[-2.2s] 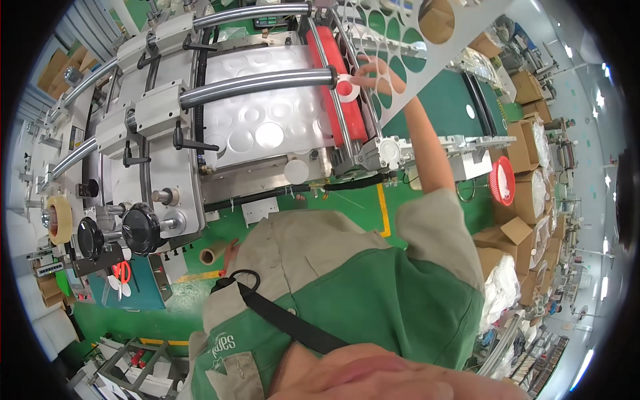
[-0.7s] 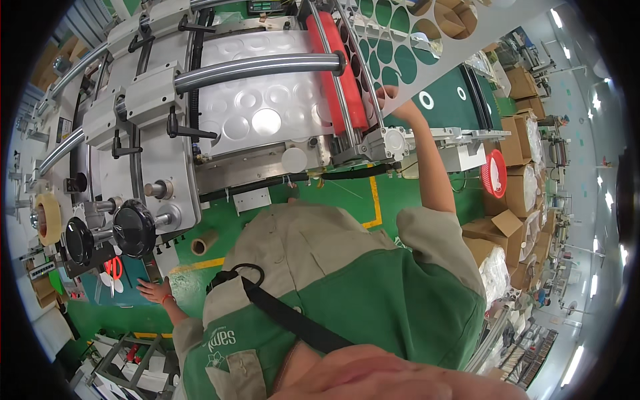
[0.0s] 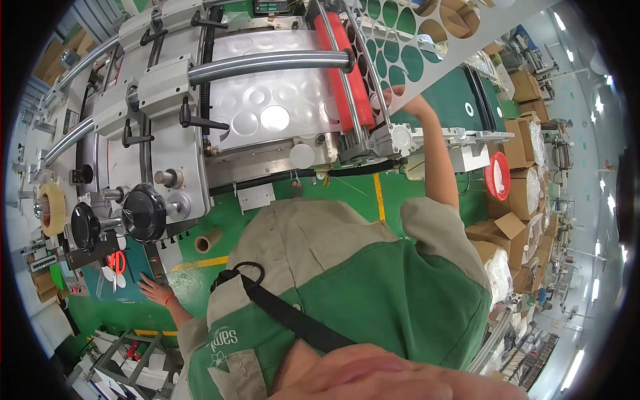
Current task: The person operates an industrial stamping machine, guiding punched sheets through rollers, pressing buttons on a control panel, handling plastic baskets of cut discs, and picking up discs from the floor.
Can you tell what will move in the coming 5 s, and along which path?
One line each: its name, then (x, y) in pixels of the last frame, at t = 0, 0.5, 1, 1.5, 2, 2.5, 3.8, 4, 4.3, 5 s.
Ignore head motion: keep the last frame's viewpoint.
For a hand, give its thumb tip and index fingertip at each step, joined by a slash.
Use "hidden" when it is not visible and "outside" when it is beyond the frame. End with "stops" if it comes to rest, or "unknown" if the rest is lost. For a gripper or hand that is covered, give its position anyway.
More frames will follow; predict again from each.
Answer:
white round disc: (301, 156) (301, 156) (300, 157) (392, 143) hidden hidden hidden hidden hidden hidden
left hand: (159, 285)/(141, 275) (161, 278)/(140, 274) (161, 277)/(140, 273) (157, 277)/(138, 274) (154, 258)/(134, 258) (153, 259)/(135, 258) (162, 271)/(135, 259) (157, 279)/(139, 259) (156, 278)/(138, 260) (152, 257)/(132, 252)
right hand: (385, 96)/(386, 96) (379, 160)/(387, 150) (302, 167)/(297, 146) (415, 146)/(423, 126) (450, 86)/(463, 80) (440, 118)/(450, 107) (419, 101)/(441, 92) (430, 93)/(446, 84) (439, 97)/(449, 88) (447, 100)/(450, 94)

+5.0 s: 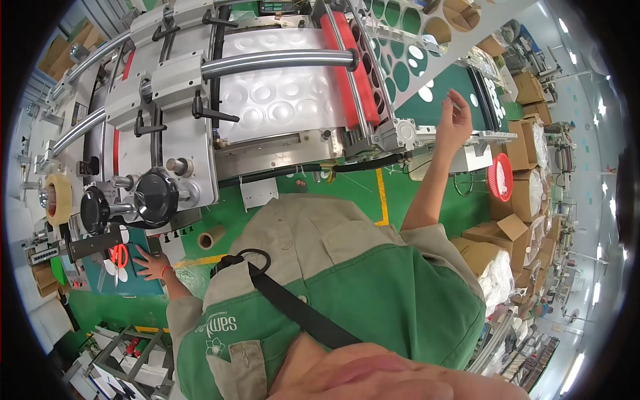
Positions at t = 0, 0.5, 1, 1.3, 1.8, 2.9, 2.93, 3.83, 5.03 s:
right hand: (450, 99)/(452, 93) (444, 96)/(445, 90) (413, 49)/(417, 26) (411, 56)/(408, 55) (410, 62)/(411, 59) (400, 23)/(404, 12) (401, 27)/(406, 16) (370, 39)/(367, 39) (393, 89)/(391, 88)

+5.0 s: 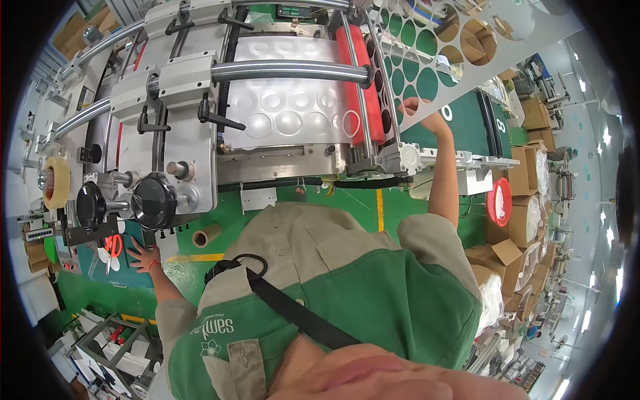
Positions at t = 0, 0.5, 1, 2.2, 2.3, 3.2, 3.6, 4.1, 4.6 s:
white round disc: hidden hidden hidden (252, 133) (253, 130) (254, 133) (351, 187) (439, 111) (464, 118)
right hand: (402, 109)/(401, 107) (414, 113)/(416, 111) (383, 160)/(385, 155) (271, 134)/(264, 128) (264, 142)/(260, 139) (256, 152)/(258, 151) (367, 198)/(380, 199) (429, 106)/(432, 105) (410, 91)/(403, 91)

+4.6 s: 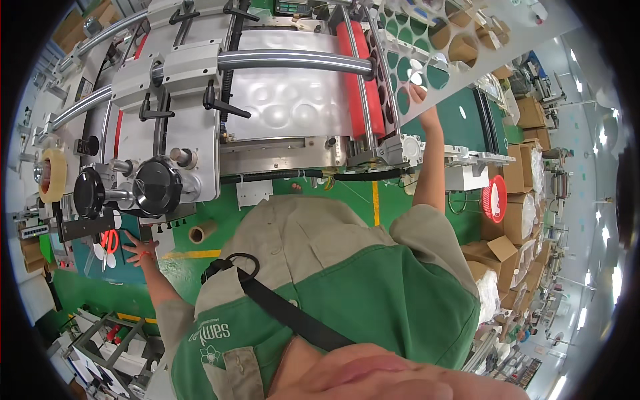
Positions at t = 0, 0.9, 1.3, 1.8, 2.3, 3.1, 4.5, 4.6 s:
left hand: (154, 243)/(125, 230) (146, 244)/(126, 231) (147, 243)/(127, 231) (147, 243)/(126, 231) (148, 243)/(126, 230) (148, 241)/(125, 231) (150, 253)/(129, 236) (148, 257)/(131, 237)
right hand: (409, 85)/(402, 84) (429, 72)/(435, 66) (413, 1)/outside (402, 23)/(394, 36) (405, 35)/(403, 42) (388, 75)/(392, 70) (420, 93)/(425, 86) (413, 102)/(420, 90)

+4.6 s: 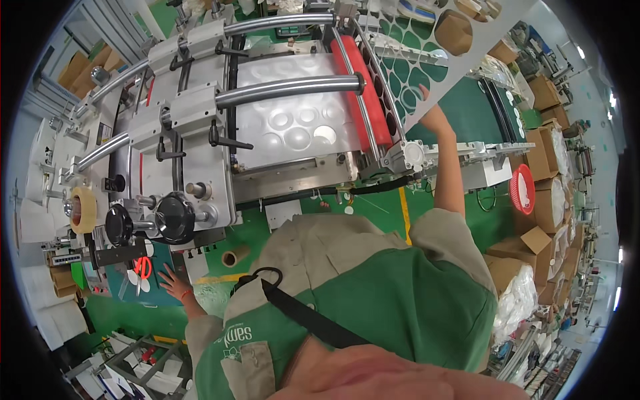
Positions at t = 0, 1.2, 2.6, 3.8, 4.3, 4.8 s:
right hand: (419, 106)/(423, 92) (263, 240)/(262, 241) (310, 231)/(314, 230) (411, 81)/(410, 67) (407, 69)/(413, 65) (404, 109)/(401, 105)

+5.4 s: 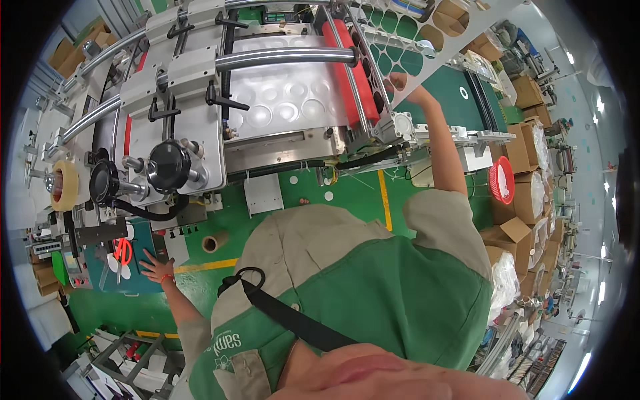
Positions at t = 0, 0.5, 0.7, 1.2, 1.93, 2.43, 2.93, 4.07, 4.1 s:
left hand: (172, 261)/(143, 250) (173, 263)/(144, 254) (173, 257)/(146, 246) (163, 253)/(148, 252) (176, 263)/(147, 252) (176, 265)/(146, 253) (177, 258)/(147, 248) (242, 264)/(230, 250) (252, 267)/(243, 254)
right hand: (392, 90)/(389, 89) (412, 69)/(413, 64) (424, 78)/(423, 75) outside outside outside (242, 180)/(239, 157) (355, 277)/(355, 269) (356, 278)/(355, 270)

